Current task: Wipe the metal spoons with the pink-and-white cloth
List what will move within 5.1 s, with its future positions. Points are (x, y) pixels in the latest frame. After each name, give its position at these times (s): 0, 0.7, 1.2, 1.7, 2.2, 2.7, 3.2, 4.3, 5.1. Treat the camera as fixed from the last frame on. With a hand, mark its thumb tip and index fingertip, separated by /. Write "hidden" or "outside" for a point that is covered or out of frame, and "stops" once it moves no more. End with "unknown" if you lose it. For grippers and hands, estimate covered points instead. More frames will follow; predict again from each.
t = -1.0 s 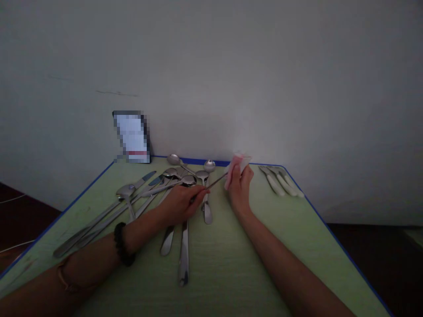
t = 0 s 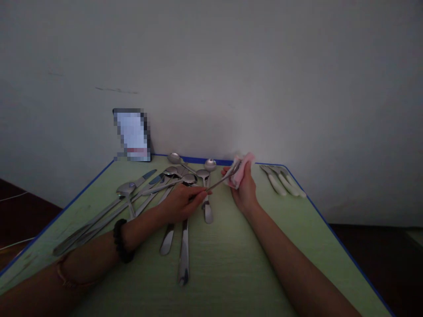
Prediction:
pink-and-white cloth: (240, 170) (238, 172) (238, 172) (237, 173) (237, 173) (234, 173) stops

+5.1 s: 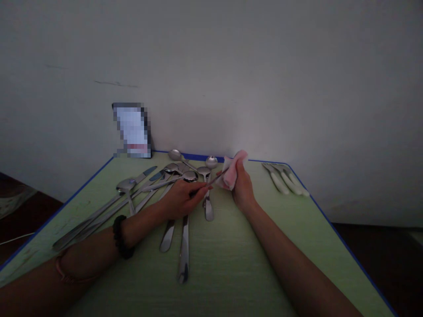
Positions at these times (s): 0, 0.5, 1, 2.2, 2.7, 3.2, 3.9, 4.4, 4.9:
right hand: (239, 159)/(223, 162) (239, 159)/(224, 160) (239, 160)/(223, 161) (245, 156)/(237, 160) (239, 162)/(237, 164) (244, 158)/(237, 161) (246, 155)/(230, 162) stops

